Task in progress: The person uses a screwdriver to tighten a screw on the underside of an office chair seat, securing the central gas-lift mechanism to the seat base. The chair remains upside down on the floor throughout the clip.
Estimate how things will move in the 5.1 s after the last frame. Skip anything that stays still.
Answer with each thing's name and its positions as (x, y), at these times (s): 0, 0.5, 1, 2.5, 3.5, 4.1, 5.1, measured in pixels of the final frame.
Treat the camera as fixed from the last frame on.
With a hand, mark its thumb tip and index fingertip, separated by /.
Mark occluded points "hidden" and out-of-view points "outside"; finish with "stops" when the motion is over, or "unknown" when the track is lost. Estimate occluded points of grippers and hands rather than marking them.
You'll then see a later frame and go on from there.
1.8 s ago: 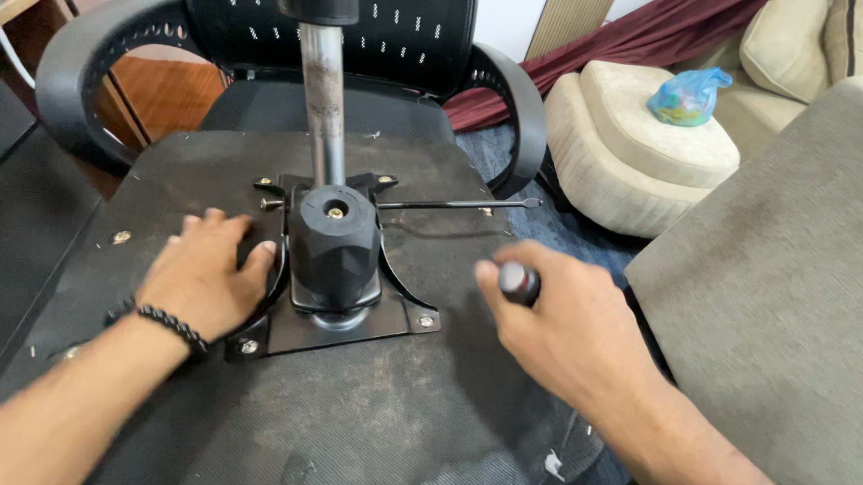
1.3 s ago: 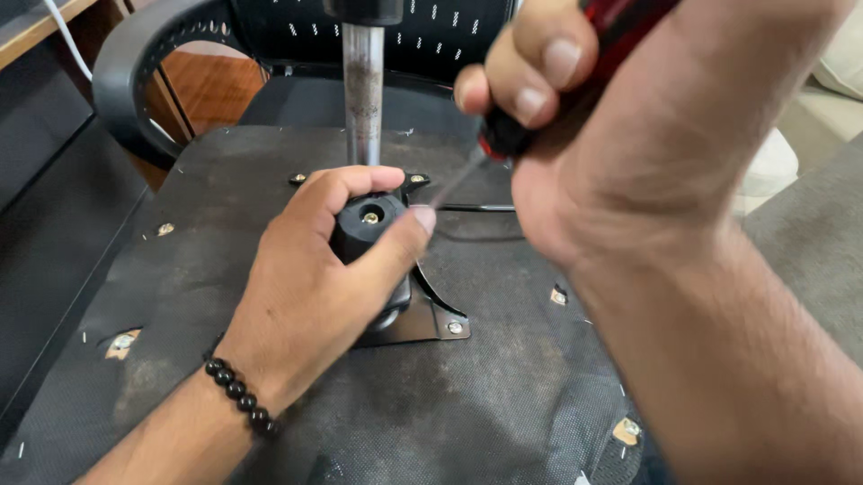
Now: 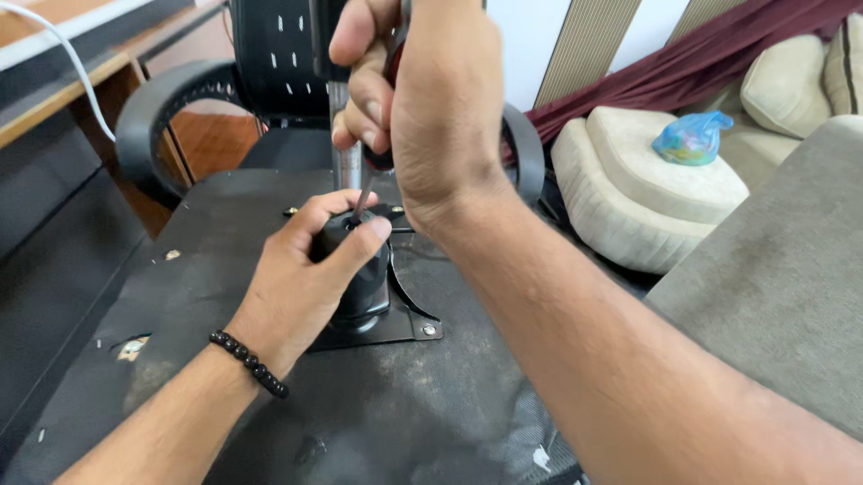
red and black screwdriver: (386, 135) (404, 167) (409, 104) (322, 143) (305, 163) (358, 138) (512, 230)
left hand: (387, 222)/(378, 205) (415, 258)/(383, 227) (420, 209)/(365, 182) (401, 170)/(383, 189) (343, 180)/(357, 176) (362, 200)/(373, 192) (333, 288)/(339, 317)
right hand: outside/(358, 57) (421, 16)/(357, 114) outside/(415, 38) outside/(270, 83) (240, 100)/(265, 150) (294, 110)/(320, 115) (471, 219)/(502, 198)

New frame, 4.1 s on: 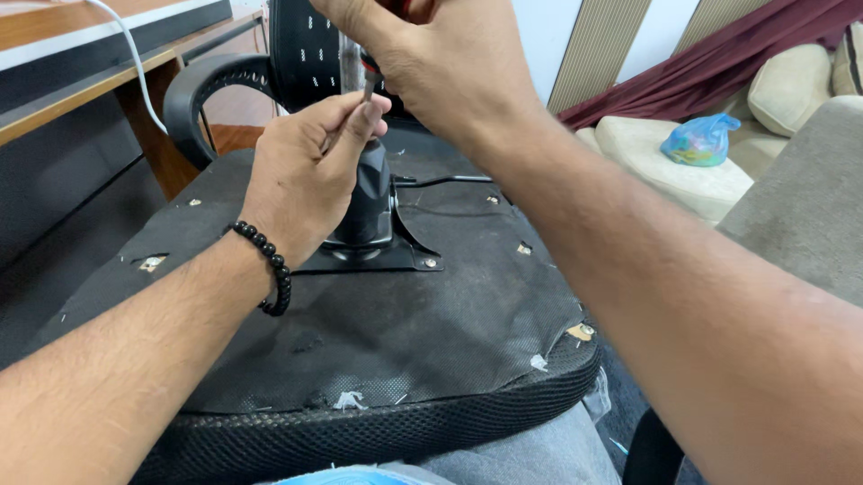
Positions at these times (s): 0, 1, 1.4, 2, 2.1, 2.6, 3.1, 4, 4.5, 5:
red and black screwdriver: (376, 47) (504, 105) (534, 169) (500, 175) (487, 175) (469, 164) (469, 160) (440, 146) (432, 141) (433, 146)
left hand: (378, 111)/(387, 118) (350, 209)/(353, 244) (434, 268)/(437, 234) (437, 260)/(441, 246) (435, 260)/(437, 246) (439, 260)/(437, 248) (434, 257)/(433, 245) (424, 247)/(423, 242) (422, 247)/(419, 248) (429, 247)/(424, 242)
right hand: outside/(346, 20) (467, 80)/(496, 85) (507, 156)/(529, 152) (449, 181)/(502, 174) (439, 189)/(500, 167) (428, 189)/(462, 154) (432, 191)/(480, 183) (418, 163)/(442, 167) (409, 172)/(425, 166) (409, 180)/(420, 182)

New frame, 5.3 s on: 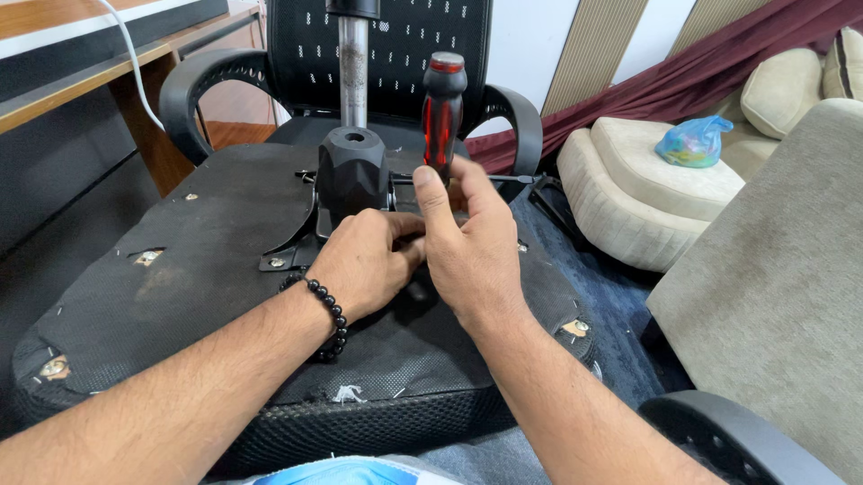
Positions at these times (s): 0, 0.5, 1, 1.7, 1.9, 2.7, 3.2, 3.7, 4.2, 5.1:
red and black screwdriver: (438, 140) (462, 142) (464, 141) (446, 150) (455, 144) (464, 154) (446, 143) (506, 153) (462, 137) (453, 132)
right hand: (424, 175)/(431, 164) (438, 169)/(460, 171) (433, 168)/(463, 173) (411, 190)/(454, 184) (418, 182)/(454, 168) (420, 177)/(464, 186) (425, 181)/(443, 176) (457, 168)/(486, 185) (449, 171)/(435, 178) (441, 166)/(435, 171)

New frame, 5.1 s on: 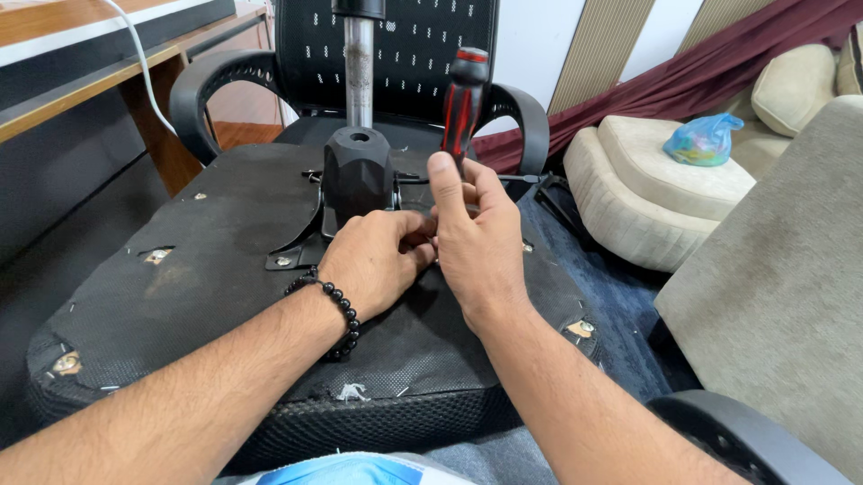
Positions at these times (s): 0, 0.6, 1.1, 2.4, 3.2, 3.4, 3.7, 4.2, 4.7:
red and black screwdriver: (457, 132) (470, 131) (475, 143) (467, 133) (470, 138) (464, 135) (469, 134) (459, 132) (471, 134)
right hand: (445, 166)/(439, 170) (461, 161)/(467, 168) (448, 164)/(453, 173) (450, 162)/(458, 169) (467, 159)/(448, 177) (438, 168)/(468, 166) (453, 161)/(452, 162) (460, 167)/(456, 154) (460, 166)/(456, 169)

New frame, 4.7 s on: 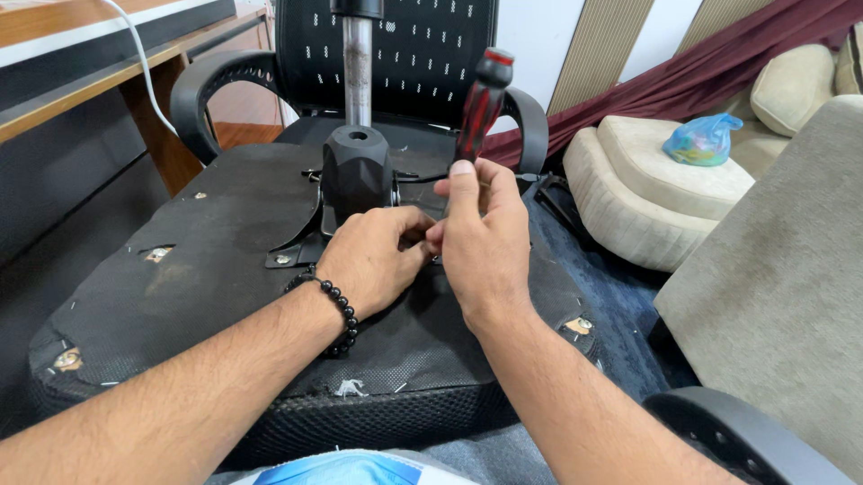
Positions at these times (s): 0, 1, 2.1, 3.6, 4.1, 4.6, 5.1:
red and black screwdriver: (472, 135) (469, 133) (440, 142) (451, 135) (459, 136) (460, 149) (442, 147)
left hand: (438, 241)/(430, 236) (433, 243)/(431, 235) (426, 242)/(421, 239) (432, 252)/(425, 246) (423, 244)/(436, 233) (415, 253)/(423, 242) (422, 256)/(420, 248)
right hand: (461, 167)/(457, 170) (467, 166)/(464, 164) (408, 177)/(445, 182) (422, 169)/(441, 161) (433, 166)/(432, 162) (419, 170)/(452, 166) (412, 174)/(448, 174)

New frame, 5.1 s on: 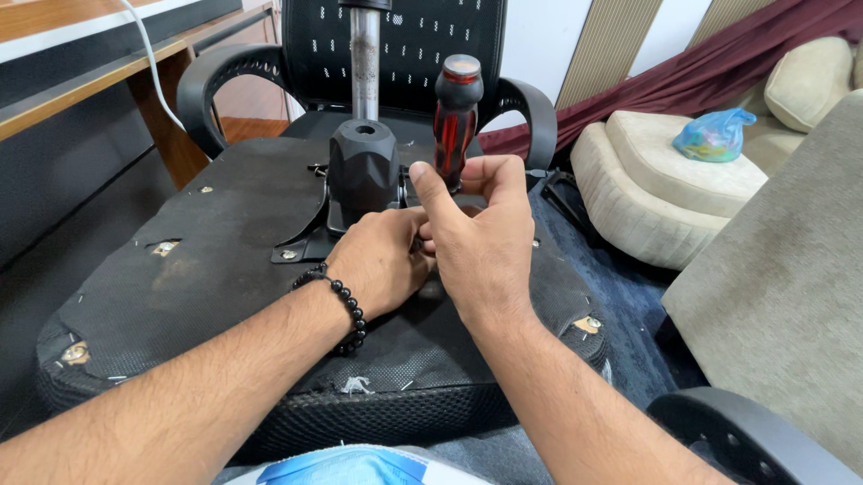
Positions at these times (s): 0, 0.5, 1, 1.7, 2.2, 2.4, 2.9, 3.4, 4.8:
red and black screwdriver: (453, 143) (461, 146) (471, 140) (485, 145) (477, 138) (473, 137) (474, 137) (472, 134) (464, 137)
left hand: (431, 253)/(429, 245) (427, 255)/(429, 247) (436, 250)/(435, 242) (445, 243)/(439, 240) (436, 243)/(436, 244) (439, 243)/(433, 248) (440, 244)/(434, 248) (437, 248)/(437, 242) (438, 241)/(432, 241)
right hand: (422, 170)/(458, 171) (426, 168)/(463, 174) (436, 167)/(467, 172) (447, 166)/(477, 168) (451, 170)/(449, 164) (450, 170)/(448, 162) (448, 167)/(448, 163) (446, 165)/(448, 160) (430, 176)/(468, 172)

